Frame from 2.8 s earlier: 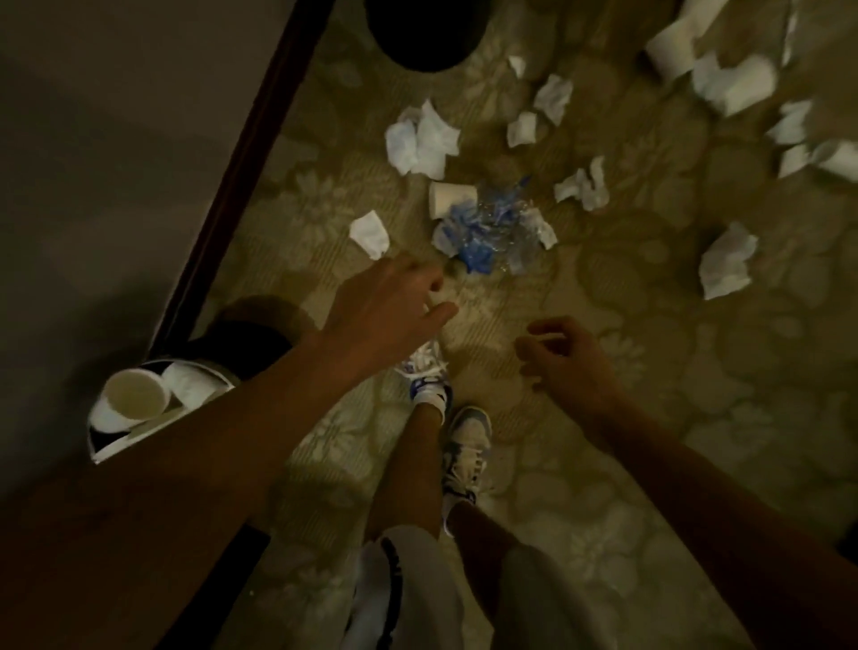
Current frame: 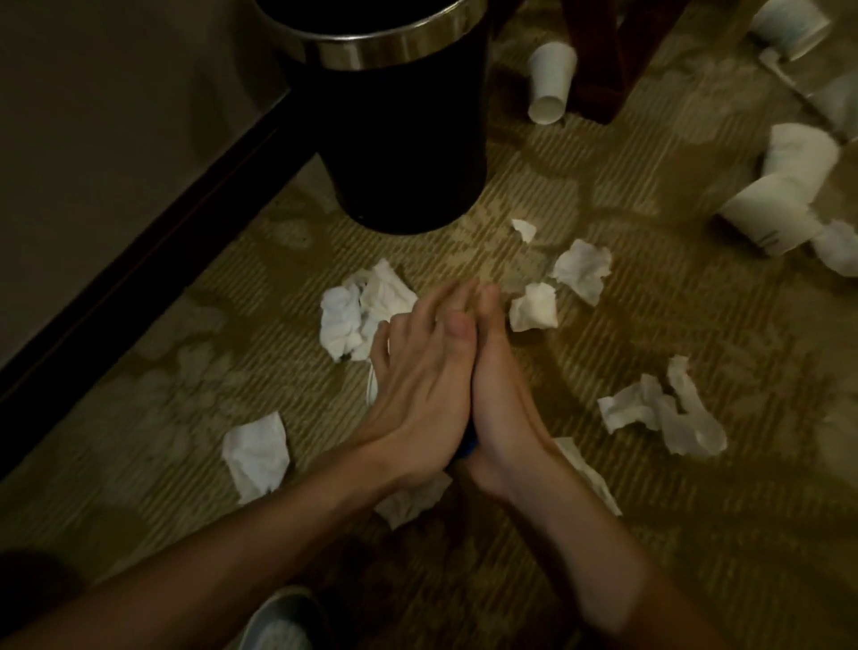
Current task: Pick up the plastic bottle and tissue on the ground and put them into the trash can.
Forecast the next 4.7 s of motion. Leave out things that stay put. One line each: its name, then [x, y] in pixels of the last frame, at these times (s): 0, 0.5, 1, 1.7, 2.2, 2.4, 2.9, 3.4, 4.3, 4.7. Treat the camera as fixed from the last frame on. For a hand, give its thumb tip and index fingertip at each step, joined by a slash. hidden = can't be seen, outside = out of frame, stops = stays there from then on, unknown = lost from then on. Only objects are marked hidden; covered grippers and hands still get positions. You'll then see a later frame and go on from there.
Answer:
crushed blue plastic bottle: [468, 436] [491, 355] [483, 378] [476, 371] [484, 344] [485, 343] [495, 353] [497, 348] [497, 302] [468, 128]
crumpled white tissue: [375, 288] [375, 288] [383, 307] [373, 275] [431, 308] [436, 343] [450, 351] [449, 348] hidden hidden
crumpled white tissue: [342, 322] [342, 322] [342, 322] [342, 322] [352, 324] [357, 326] [367, 328] [337, 308] hidden hidden
crumpled white tissue: [391, 300] [391, 300] [391, 300] [391, 300] [391, 300] [391, 300] [391, 300] [391, 300] [446, 281] [407, 113]
left hand: [471, 329]/[486, 280] [367, 264]/[363, 244] [400, 315]/[398, 299] [373, 278]/[386, 270] [433, 302]/[438, 309] [446, 314]/[446, 306] [367, 348]/[350, 342] [326, 290]/[314, 304] [444, 239]/[478, 266] [497, 49]/[496, 75]

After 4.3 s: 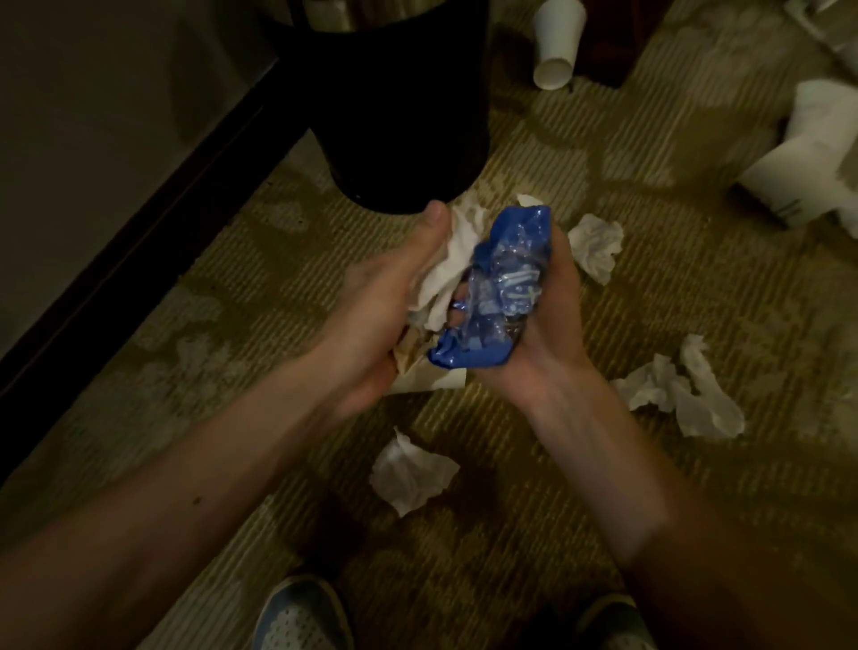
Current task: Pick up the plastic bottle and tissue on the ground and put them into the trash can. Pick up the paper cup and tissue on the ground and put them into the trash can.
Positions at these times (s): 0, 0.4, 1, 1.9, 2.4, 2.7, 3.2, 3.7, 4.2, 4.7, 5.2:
crushed blue plastic bottle: [504, 285] [473, 75] outside hidden hidden hidden hidden hidden hidden hidden hidden
crumpled white tissue: [449, 265] [402, 62] outside hidden hidden hidden hidden hidden hidden hidden hidden
smiley-face paper cup: [429, 378] [429, 378] [429, 378] [429, 378] [422, 375] [445, 410] [465, 421] [420, 427] [569, 411] [621, 456] [647, 431]
crumpled white tissue: [410, 474] [410, 474] [410, 474] [410, 474] [410, 474] [410, 474] [400, 490] hidden hidden hidden hidden
crumpled white tissue: [259, 453] [259, 453] [259, 453] [259, 453] [259, 453] [259, 453] [259, 453] [285, 444] hidden hidden hidden
left hand: [447, 220]/[484, 248] outside/[503, 30] outside [392, 163]/[353, 192] [407, 377]/[410, 345] [415, 386]/[421, 361] [410, 482]/[388, 484] [291, 441]/[283, 424] [408, 425]/[388, 484] [539, 432]/[538, 399] [563, 381]/[588, 444]

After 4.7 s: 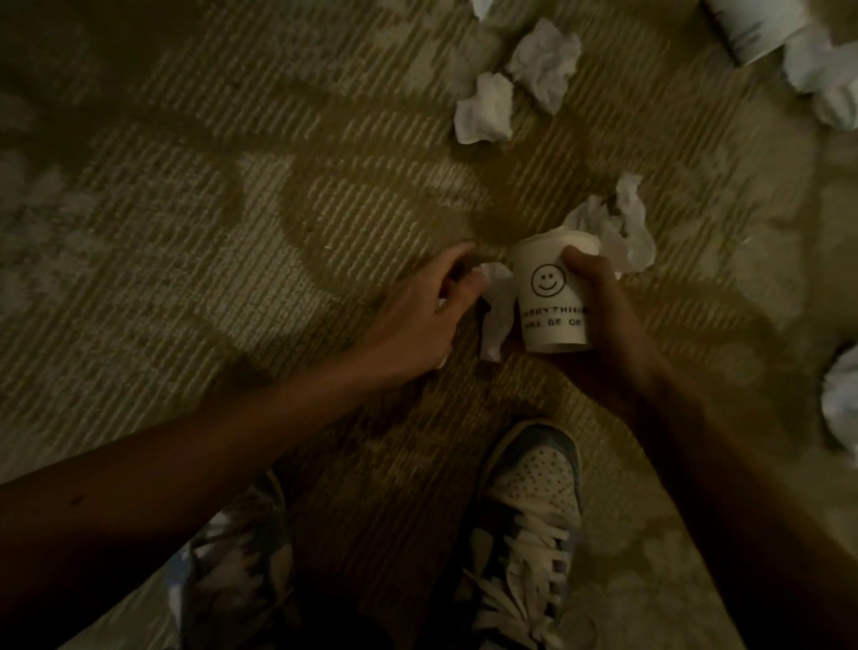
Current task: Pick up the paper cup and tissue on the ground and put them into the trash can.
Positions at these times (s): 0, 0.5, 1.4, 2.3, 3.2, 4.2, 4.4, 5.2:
smiley-face paper cup: [555, 291] [598, 252] [748, 277] [809, 202] [717, 235] [682, 170] [675, 156] [634, 102]
long twisted tissue: [614, 228] [614, 228] [615, 224] [587, 197] [536, 258] hidden hidden hidden
small tissue wad: [484, 109] [484, 109] [484, 109] [484, 109] [484, 109] [485, 84] hidden hidden
crumpled white tissue: [544, 63] [544, 63] [544, 63] [544, 63] [544, 63] [544, 63] [552, 63] [474, 32]
left hand: [475, 270]/[474, 241] [511, 198]/[526, 277] [665, 161]/[661, 174] [678, 128]/[604, 149] [568, 255]/[546, 241] [507, 79]/[524, 58] [564, 54]/outside outside
right hand: [564, 251]/[513, 268] [629, 204]/[534, 211] [795, 252]/[684, 246] outside/[721, 152] [770, 208]/[664, 200] [740, 131]/[616, 142] [725, 117]/[611, 130] [664, 59]/[573, 87]

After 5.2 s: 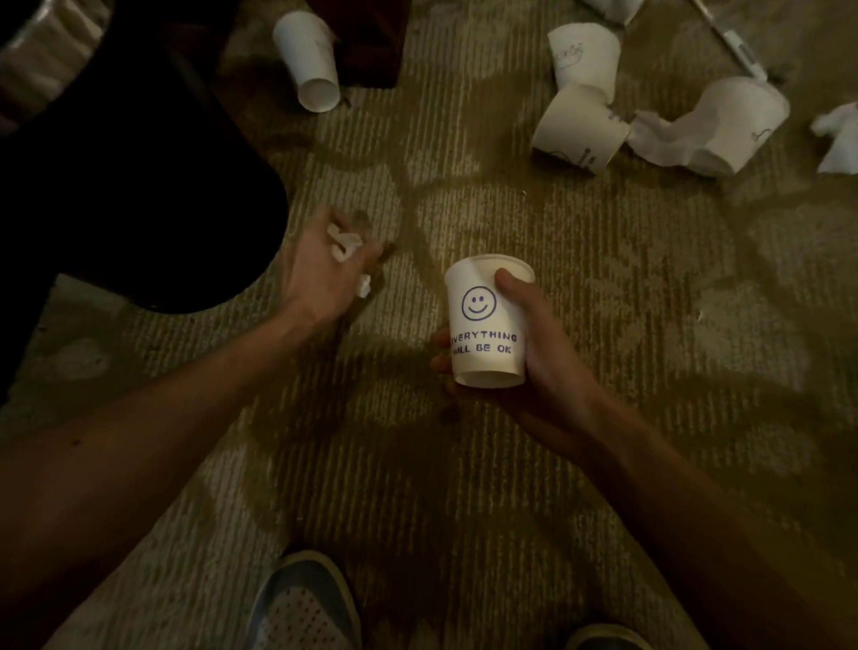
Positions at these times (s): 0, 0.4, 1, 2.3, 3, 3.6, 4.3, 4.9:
smiley-face paper cup: [488, 320] [481, 317] [368, 187] outside hidden hidden hidden hidden
crumpled white tissue: [357, 268] [355, 279] [286, 134] [6, 144] [6, 144] [6, 144] hidden hidden
white paper cup: [307, 60] [307, 60] [307, 60] [307, 60] [305, 47] [336, 66] [528, 108] [803, 346]
left hand: [376, 237]/[355, 231] [369, 237]/[358, 246] [345, 53]/[327, 129] outside [298, 43]/[279, 34] [332, 53]/[330, 80] outside/[521, 67] outside
right hand: [491, 281]/[441, 305] [488, 278]/[441, 298] [385, 126]/[417, 143] outside [331, 25]/[330, 61] [353, 59]/[356, 92] [546, 79]/[552, 93] outside

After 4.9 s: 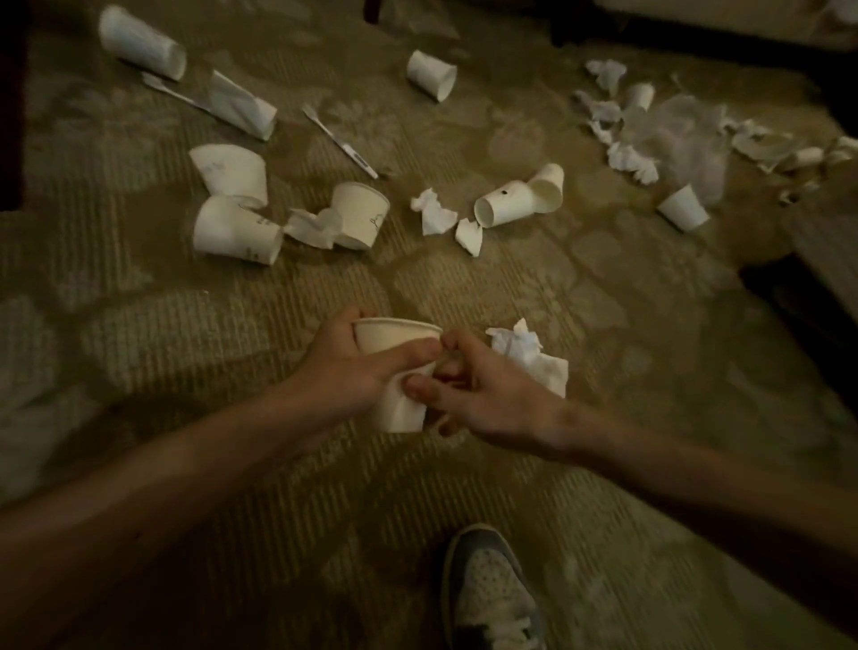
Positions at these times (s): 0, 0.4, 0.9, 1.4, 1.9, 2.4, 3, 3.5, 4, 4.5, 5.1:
white paper cup: [397, 373] [471, 372] [477, 358] [462, 367] [398, 398] [287, 339] [78, 271] [136, 279] [179, 189] [305, 132] [385, 181]
large crumpled tissue: [531, 357] [531, 357] [566, 361] [461, 417] [469, 407] [401, 335] [195, 248] [282, 219] [298, 225] [353, 176] [471, 230]
crumpled white tissue: [312, 227] [312, 227] [312, 227] [312, 227] [312, 227] [312, 227] [312, 227] [312, 227] [291, 238] hidden hidden
left hand: [441, 340]/[396, 321] [521, 345]/[472, 329] [528, 333]/[472, 314] [519, 339]/[458, 319] [443, 370]/[396, 353] [306, 302]/[298, 291] [22, 219]/[105, 221] [111, 231]/[150, 237] [176, 131]/[205, 168] [349, 89]/[325, 120] [412, 135]/[391, 168]
right hand: [406, 383]/[418, 356] [528, 407]/[560, 374] [600, 327]/[588, 340] [467, 404]/[453, 389] [426, 420]/[436, 406] [394, 287]/[385, 312] [145, 205]/[137, 237] [244, 221]/[267, 226] [294, 245]/[293, 217] [324, 177]/[332, 175] [458, 235]/[465, 221]

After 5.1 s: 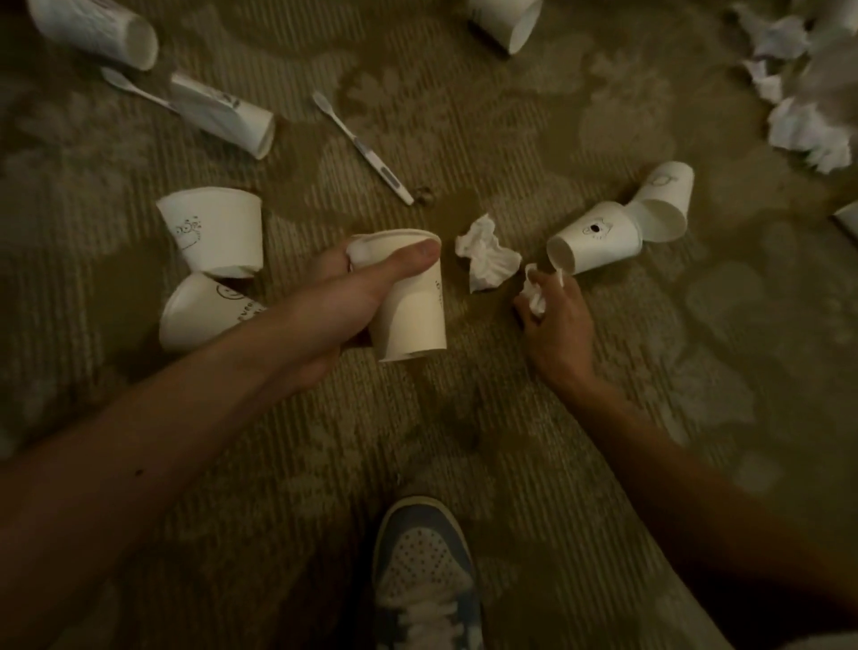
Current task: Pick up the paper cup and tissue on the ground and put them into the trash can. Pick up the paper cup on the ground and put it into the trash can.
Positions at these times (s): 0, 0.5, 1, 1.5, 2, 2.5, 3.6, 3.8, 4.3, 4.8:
white paper cup: [402, 295] [367, 263] [296, 297] hidden hidden hidden hidden hidden hidden hidden
large crumpled tissue: [539, 288] [495, 257] [469, 261] hidden hidden hidden hidden hidden hidden hidden
crumpled white tissue: [487, 253] [481, 238] [464, 223] hidden hidden hidden hidden hidden hidden hidden
smiley-face paper cup: [208, 311] [208, 311] [208, 311] [208, 311] hidden hidden [221, 318] [230, 320] [360, 324] [420, 276]
left hand: [443, 248]/[419, 246] [400, 213]/[380, 217] [332, 255]/[312, 231] unknown
right hand: [519, 297]/[532, 270] [472, 251]/[500, 214] [456, 229]/[448, 252] unknown

